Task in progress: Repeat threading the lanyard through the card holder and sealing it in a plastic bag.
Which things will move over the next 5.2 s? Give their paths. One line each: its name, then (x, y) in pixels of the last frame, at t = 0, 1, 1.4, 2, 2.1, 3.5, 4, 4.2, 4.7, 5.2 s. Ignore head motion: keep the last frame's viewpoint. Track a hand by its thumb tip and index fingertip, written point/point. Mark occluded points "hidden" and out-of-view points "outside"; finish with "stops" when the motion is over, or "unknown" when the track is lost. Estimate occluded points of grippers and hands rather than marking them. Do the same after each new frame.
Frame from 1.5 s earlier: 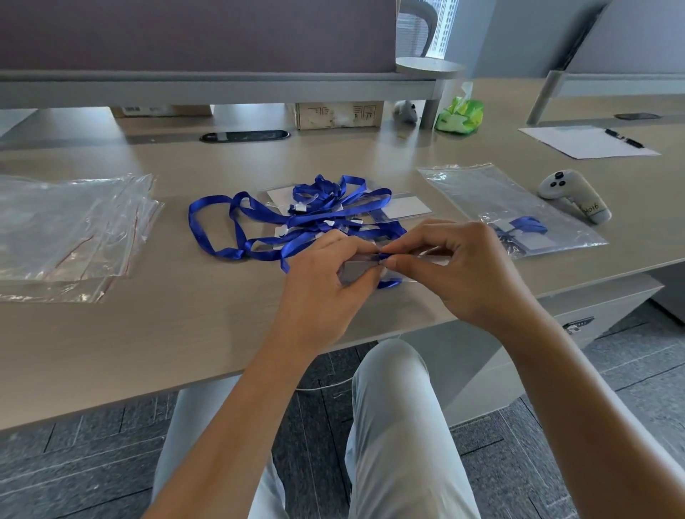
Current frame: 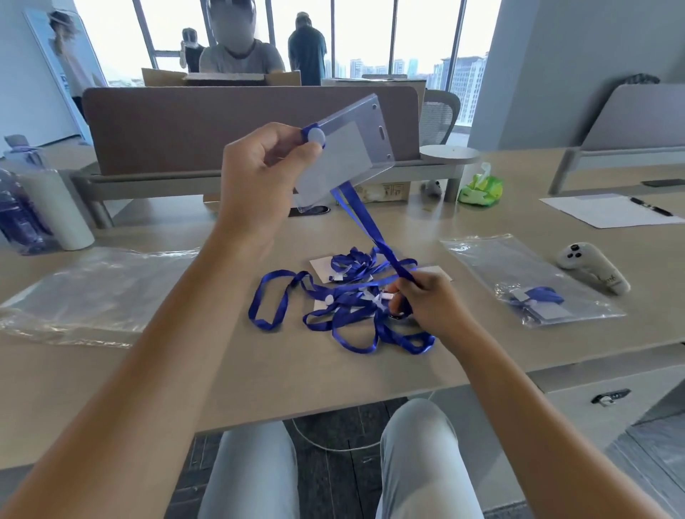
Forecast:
clear card holder with blue lanyard: (342, 153) (332, 215) (325, 243) (359, 288) (355, 290) (339, 280) (350, 289) (350, 291) (347, 295) (330, 292)
left hand: (318, 138)/(321, 143) (312, 202)/(318, 198) (313, 231)/(313, 231) (331, 282)/(339, 278) (330, 281)/(336, 273) (321, 273)/(325, 275) (334, 285)/(337, 285) (332, 288)/(338, 291) (332, 294)/(336, 289) (318, 285)/(321, 278)
right hand: (404, 285)/(393, 300) (349, 269)/(340, 285) (352, 269)/(358, 285) (375, 224)/(365, 226) (370, 232)/(362, 232) (367, 293)/(357, 280) (366, 259)/(361, 263) (357, 263)/(349, 264) (349, 270)/(352, 264) (335, 283)/(328, 271)

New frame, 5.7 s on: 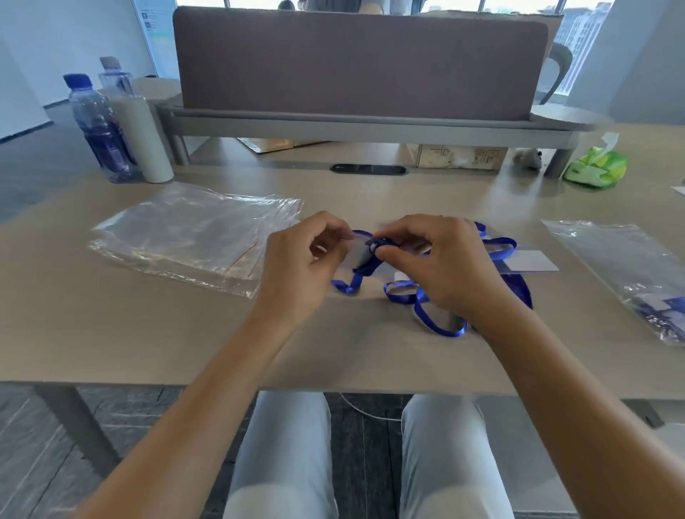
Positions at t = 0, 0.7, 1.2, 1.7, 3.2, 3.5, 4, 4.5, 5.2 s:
clear card holder with blue lanyard: (368, 260) (309, 217) (297, 230) (306, 237) (270, 274) (271, 275) (270, 282) hidden hidden
clear zip plastic bag: (198, 233) (198, 233) (191, 231) (190, 240) (174, 269) stops
left hand: (343, 245)/(349, 239) (272, 231)/(246, 224) (244, 228)/(246, 233) (254, 234)/(263, 235) (259, 256)/(264, 258) (257, 261)/(264, 262) (252, 262)/(259, 264) (256, 264)/(262, 266) (257, 255)/(262, 260)
right hand: (383, 249)/(377, 237) (317, 196)/(317, 196) (309, 209)/(308, 214) (319, 215)/(317, 220) (300, 251)/(292, 247) (295, 260)/(298, 257) (293, 277)/(293, 274) (278, 257)/(282, 258) (271, 281)/(281, 292)

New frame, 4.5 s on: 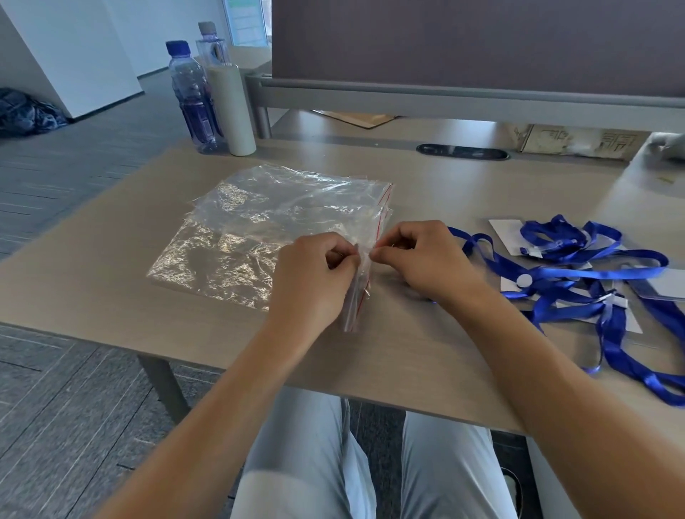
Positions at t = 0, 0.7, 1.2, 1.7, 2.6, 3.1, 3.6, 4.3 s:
clear card holder with blue lanyard: hidden hidden (327, 276) (371, 261) (542, 231) (640, 231) outside outside
clear zip plastic bag: (268, 251) (260, 251) (258, 248) (336, 264) (682, 111) outside outside outside
left hand: (352, 256)/(359, 260) (353, 246)/(360, 253) (361, 204)/(375, 200) (361, 149)/(368, 138) outside outside outside outside
right hand: (373, 250)/(377, 251) (370, 279)/(377, 290) (364, 307)/(368, 310) (462, 231)/(461, 228) outside outside outside outside

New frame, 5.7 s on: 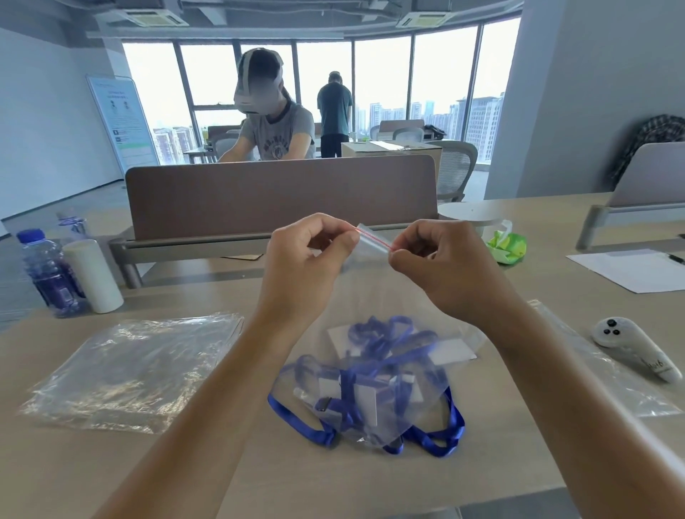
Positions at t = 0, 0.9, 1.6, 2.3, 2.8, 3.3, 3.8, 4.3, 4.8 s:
clear card holder with blue lanyard: (348, 398) (355, 392) (366, 383) (383, 363) (474, 363) (588, 384) outside (595, 392) (600, 385)
clear zip plastic bag: (372, 340) (371, 329) (380, 319) (384, 296) (464, 287) (578, 306) (637, 322) (539, 360) (563, 356)
left hand: (350, 232)/(356, 235) (340, 228)/(340, 229) (326, 219)/(329, 218) (328, 198)/(332, 195) (391, 180)/(400, 179) (484, 214)/(490, 215) (522, 241)/(528, 242) (469, 294)/(468, 294) (431, 332)/(428, 326)
right hand: (391, 254)/(394, 262) (434, 263)/(435, 268) (454, 252)/(465, 263) (478, 222)/(477, 228) (572, 188)/(572, 188) outside (679, 207)/(676, 206) (541, 291)/(556, 286) (463, 346)/(457, 330)

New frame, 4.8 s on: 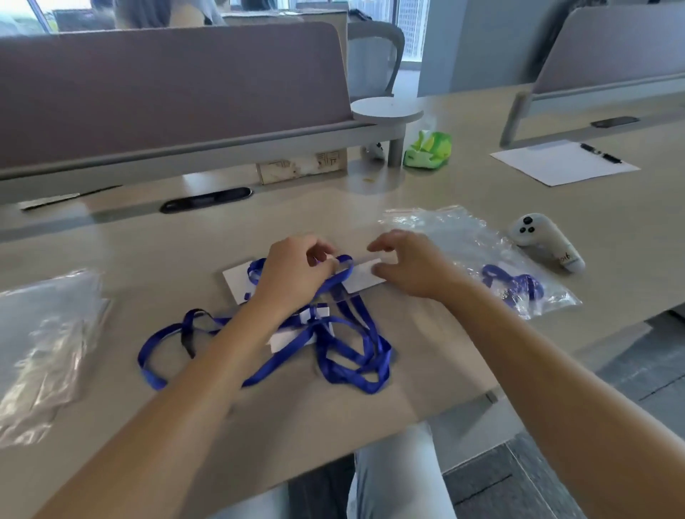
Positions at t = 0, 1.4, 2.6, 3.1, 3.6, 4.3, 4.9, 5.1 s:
clear card holder with white card: (364, 274) (336, 275) (222, 309) (243, 331) (247, 328) (230, 326) (234, 329) (234, 331)
blue lanyard: (187, 340) (187, 340) (198, 386) (202, 397) (201, 400) (207, 388) stops
left hand: (337, 258)/(334, 252) (293, 272)/(301, 267) (169, 328)/(174, 321) (196, 334)/(200, 333) (201, 337)/(204, 329) (184, 334)/(186, 331) (186, 337)/(192, 333) (186, 338)/(191, 333)
right hand: (376, 268)/(370, 250) (367, 286)/(371, 264) (324, 288)/(321, 289) (317, 301)/(315, 298) (294, 285)/(292, 280) (285, 285)/(286, 284) (306, 313)/(297, 303) (302, 322)/(292, 320)

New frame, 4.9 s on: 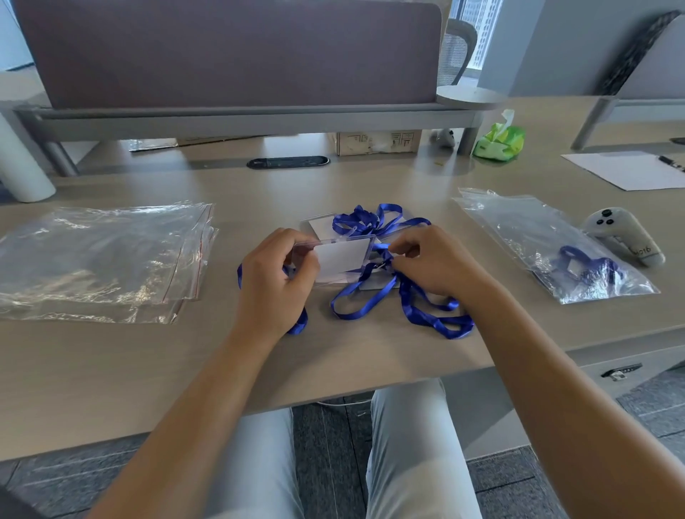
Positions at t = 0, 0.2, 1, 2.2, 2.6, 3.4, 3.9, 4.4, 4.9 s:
clear card holder with white card: (340, 258) (340, 259) (344, 264) (324, 238) (319, 238) (315, 230) (307, 206) (290, 99) (289, 64)
blue lanyard: (298, 312) (298, 313) (296, 319) (284, 297) (281, 296) (278, 295) (277, 282) (264, 254) (328, 173)
left hand: (307, 253)/(314, 249) (307, 254)/(313, 250) (306, 257)/(313, 251) (296, 225)/(305, 219) (295, 227)/(304, 221) (324, 230)/(313, 210) (298, 205)/(291, 199) (268, 93)/(262, 95) (260, 53)/(252, 53)
right hand: (397, 259)/(387, 251) (392, 266)/(382, 264) (397, 223)/(383, 217) (341, 219)/(331, 198) (336, 216)/(325, 204) (325, 215)/(317, 205) (335, 187)/(329, 178) (288, 191)/(289, 177) (304, 132)/(294, 149)

